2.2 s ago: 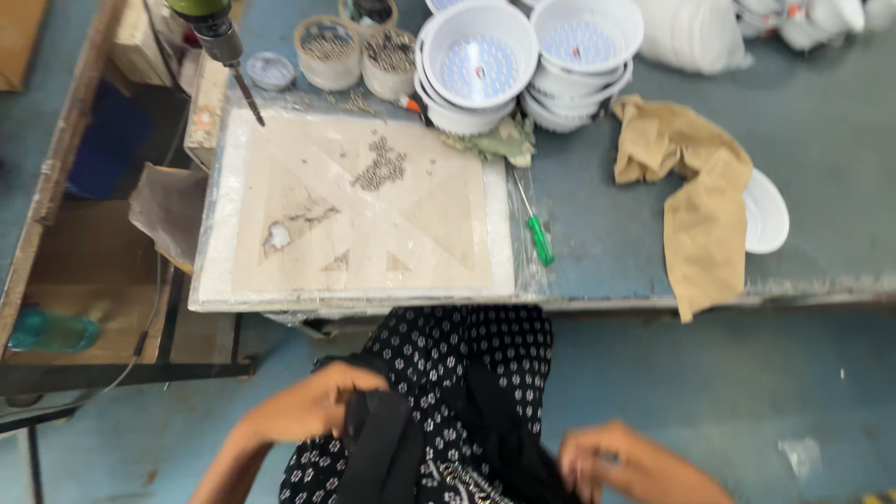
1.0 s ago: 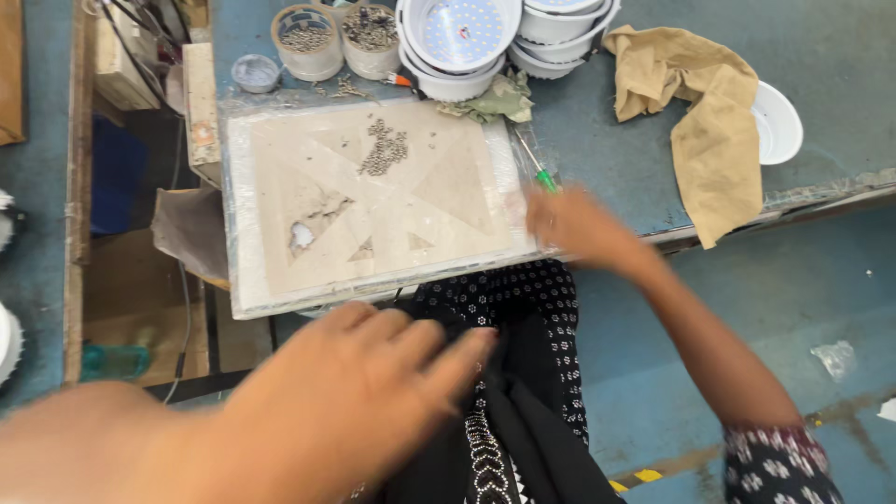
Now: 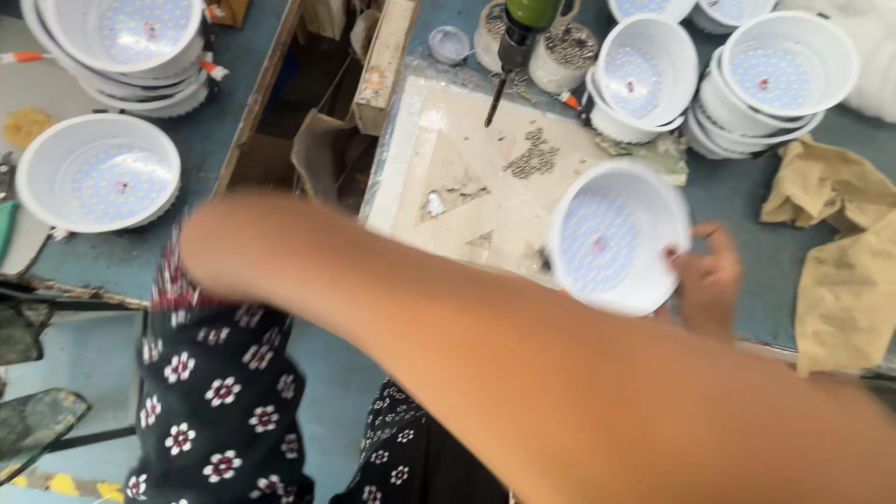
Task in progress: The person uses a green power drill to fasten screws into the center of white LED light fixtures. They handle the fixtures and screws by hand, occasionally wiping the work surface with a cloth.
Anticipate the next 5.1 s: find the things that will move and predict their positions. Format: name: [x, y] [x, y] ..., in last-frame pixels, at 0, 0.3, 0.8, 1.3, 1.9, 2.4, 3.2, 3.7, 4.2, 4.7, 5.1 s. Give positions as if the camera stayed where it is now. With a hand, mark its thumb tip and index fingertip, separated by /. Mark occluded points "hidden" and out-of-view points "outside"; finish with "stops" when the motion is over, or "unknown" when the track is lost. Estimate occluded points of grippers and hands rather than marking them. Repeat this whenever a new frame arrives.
white LED light fixture: [619, 238] [558, 250] [532, 225] [537, 223] [545, 227] [546, 232] [544, 231] stops
left hand: outside [485, 222]/[485, 172] [486, 227]/[482, 194] [493, 216]/[494, 197] [503, 209]/[497, 206] [502, 212]/[504, 202] [505, 210]/[497, 206] [495, 218]/[494, 203] [493, 221]/[491, 202] [496, 214]/[492, 204] [508, 205]/[497, 206]
right hand: [670, 242]/[687, 227] [588, 263]/[596, 254] [554, 236]/[560, 216] [544, 250]/[567, 214] [540, 258]/[568, 219] [550, 244]/[566, 222] [543, 250]/[566, 219] [545, 242]/[564, 219] [544, 241]/[561, 220] [539, 250]/[561, 218] [539, 247]/[562, 223]

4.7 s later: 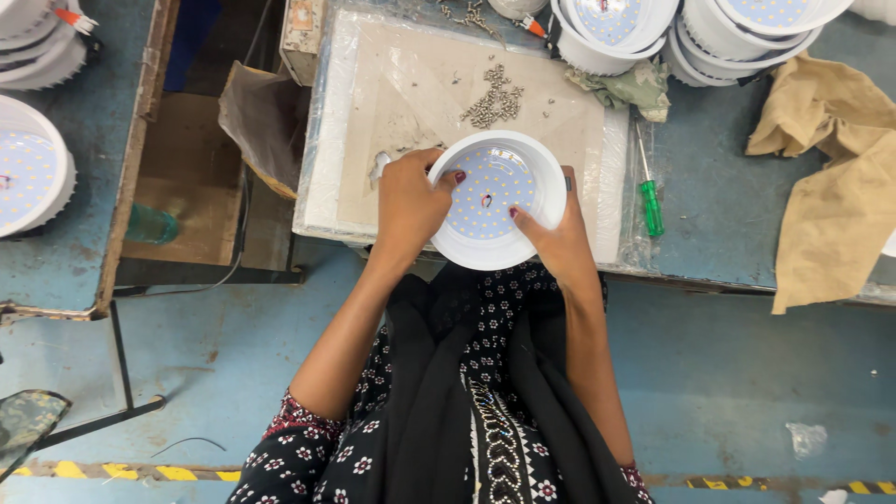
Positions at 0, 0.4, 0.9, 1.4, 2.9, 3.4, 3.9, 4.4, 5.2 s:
white LED light fixture: [497, 200] [499, 198] [501, 198] [501, 198] [502, 181] [501, 178] [493, 181] stops
green power drill: [426, 8] [426, 8] [426, 8] [426, 8] [426, 8] [426, 8] [426, 8] outside outside
small metal screw: hidden hidden hidden hidden hidden hidden [428, 155] [451, 171] [489, 197]
left hand: [459, 174]/[454, 163] [472, 164]/[460, 165] [460, 183]/[460, 155] [462, 189]/[456, 156] [504, 44]/[481, 36] [485, 49]/[486, 29] [417, 160]/[418, 162] [466, 181]/[464, 178] [492, 208]/[486, 192]
right hand: [510, 212]/[534, 174] [510, 209]/[536, 179] [523, 203]/[546, 171] [523, 207]/[547, 168] [553, 167]/[548, 161] [551, 164]/[548, 159] outside outside outside/[640, 9]

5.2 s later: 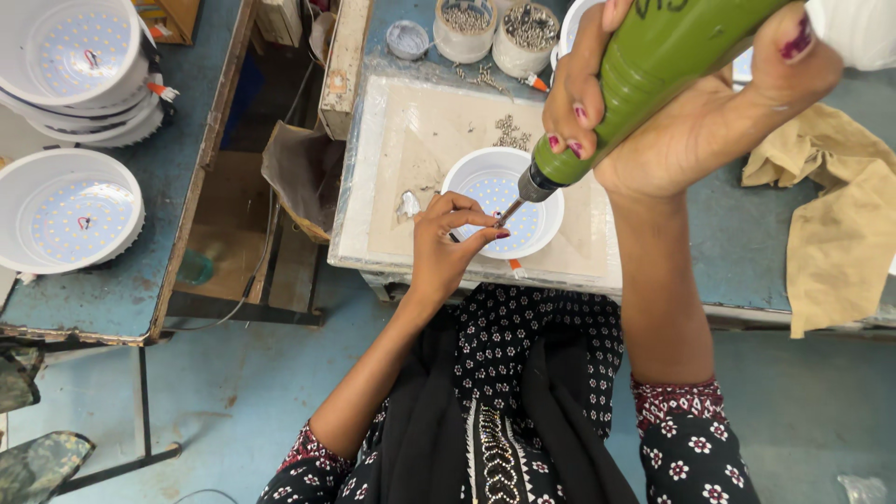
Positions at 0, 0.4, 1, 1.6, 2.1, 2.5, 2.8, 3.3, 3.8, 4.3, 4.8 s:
green power drill: [665, 56] [683, 50] [680, 83] [640, 118] [623, 153] [634, 138] [671, 120] [666, 131] [660, 137] [653, 153] [646, 147]
small metal screw: [498, 225] [502, 233] [507, 237] [484, 211] [478, 209] [483, 217] [500, 232] [496, 233] [497, 228] stops
left hand: [501, 236]/[495, 221] [512, 248]/[502, 223] [470, 160]/[437, 153] [476, 173]/[457, 189] [478, 175]/[458, 192] [477, 175]/[455, 190] [478, 178]/[454, 192] [505, 237]/[516, 141] [513, 233]/[507, 145] stops
right hand: [801, 48]/[609, 74] [852, 55]/[630, 72] [802, 102]/[633, 96] [669, 146]/[601, 119] [650, 179]/[593, 136] [672, 168]/[601, 129] [748, 154]/[634, 130] [736, 163]/[630, 127] [719, 169]/[622, 138] [707, 174]/[606, 139] [679, 175]/[609, 140]

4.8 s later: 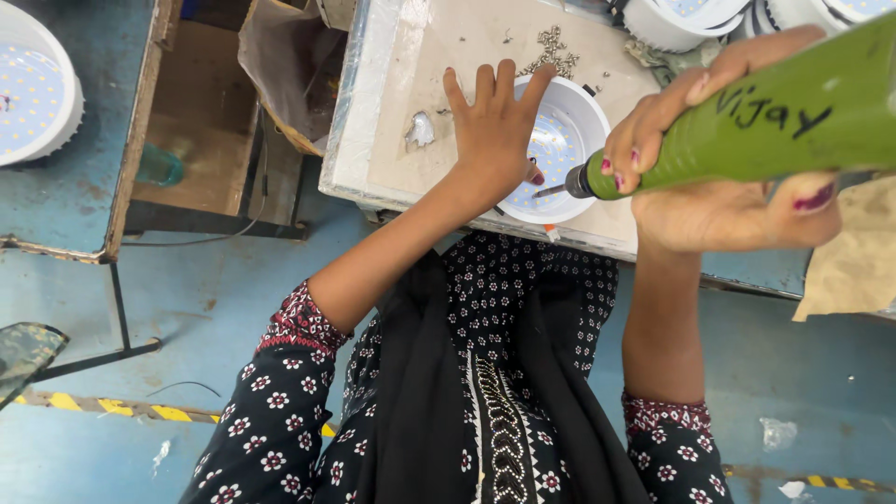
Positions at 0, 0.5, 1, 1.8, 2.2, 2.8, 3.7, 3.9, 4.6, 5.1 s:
green power drill: [777, 119] [893, 111] outside outside outside outside outside [877, 35] outside outside
small metal screw: hidden hidden hidden [583, 170] [580, 174] [582, 173] [596, 156] [588, 152] [581, 139] hidden
left hand: [536, 180]/[549, 67] [538, 22]/[530, 11] [548, 20]/[533, 10] [579, 179]/[563, 149] [575, 180]/[566, 147] [576, 176]/[575, 149] [548, 142]/[525, 80] [548, 141]/[526, 79] [551, 141]/[530, 78] [548, 140]/[526, 66]
right hand: [852, 183]/[720, 98] outside/[841, 89] outside/[824, 90] outside outside outside outside/[843, 35] outside/[836, 3] [879, 31]/outside outside

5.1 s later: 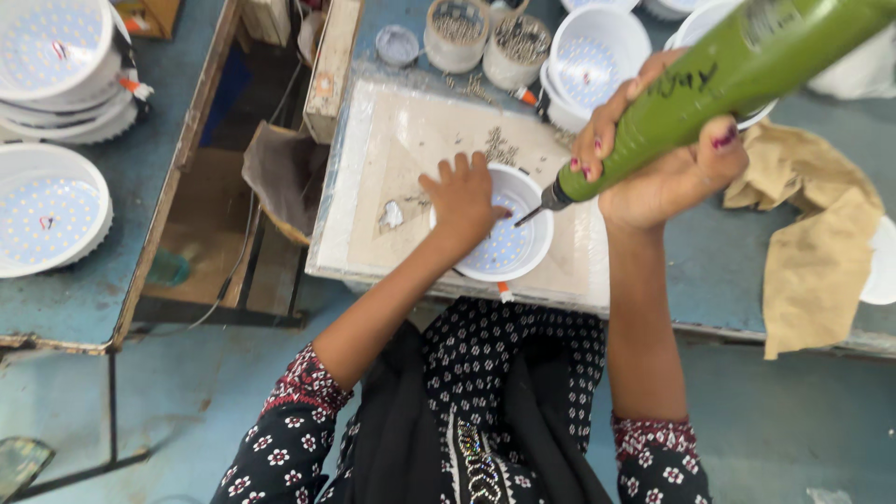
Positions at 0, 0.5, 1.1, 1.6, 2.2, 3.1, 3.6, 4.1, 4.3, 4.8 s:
green power drill: [707, 84] [806, 149] [762, 147] [771, 134] [728, 175] [624, 114] [603, 45] [578, 78] [517, 96] [586, 77]
left hand: [507, 215]/[480, 161] [490, 122]/[487, 115] [500, 111]/[489, 106] [418, 190]/[423, 178] [413, 189]/[416, 178] [420, 199]/[420, 193] [429, 209]/[430, 199] [429, 208]/[427, 200] [423, 209]/[419, 184] [394, 145]/[368, 96]
right hand: [739, 125]/[637, 100] [845, 214]/[692, 161] [777, 209]/[655, 154] [804, 202]/[650, 154] [806, 253]/[629, 216] [677, 170]/[527, 164] [693, 77]/[528, 113] [644, 122]/[500, 148] [581, 136]/[458, 157] [642, 143]/[506, 158]

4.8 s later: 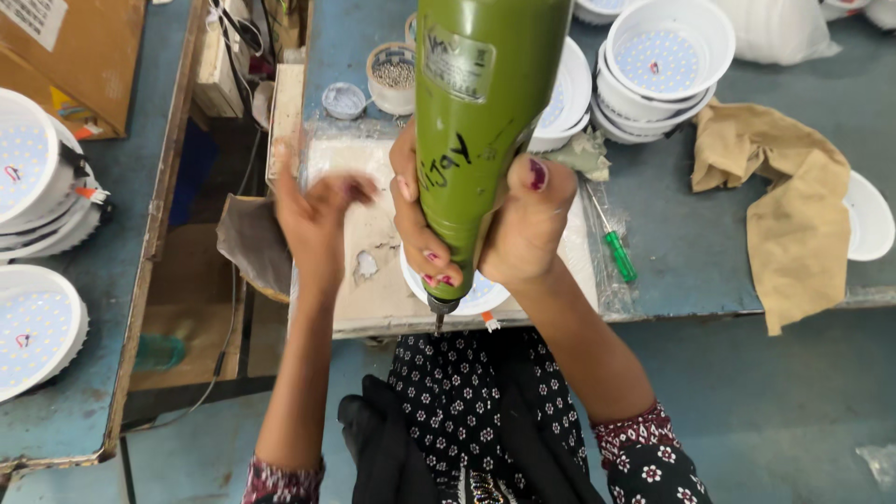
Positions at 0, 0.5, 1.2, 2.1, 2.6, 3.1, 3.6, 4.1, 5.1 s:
white LED light fixture: [455, 273] [455, 273] [455, 273] [455, 273] [455, 273] [445, 259] [412, 281] [436, 268] [446, 267]
green power drill: [473, 112] [537, 91] [555, 103] [550, 93] [627, 40] [648, 51] [608, 114] [590, 136] [580, 118]
small metal screw: hidden hidden [427, 306] [425, 299] [411, 281] [427, 277] [432, 292] [439, 270] hidden
left hand: [340, 192]/[306, 150] [424, 306]/[428, 274] [427, 312]/[415, 270] [430, 307]/[403, 269] [395, 287]/[361, 261] [427, 294]/[408, 256] [382, 241]/[410, 217] [443, 280]/[421, 224] [440, 289]/[429, 245]
right hand: [534, 169]/[423, 199] [603, 150]/[466, 167] [615, 179]/[465, 173] [596, 172]/[459, 157] [684, 129]/[508, 114] [713, 132]/[541, 120] [740, 125]/[563, 139] [648, 173]/[548, 162] [632, 175]/[526, 144]

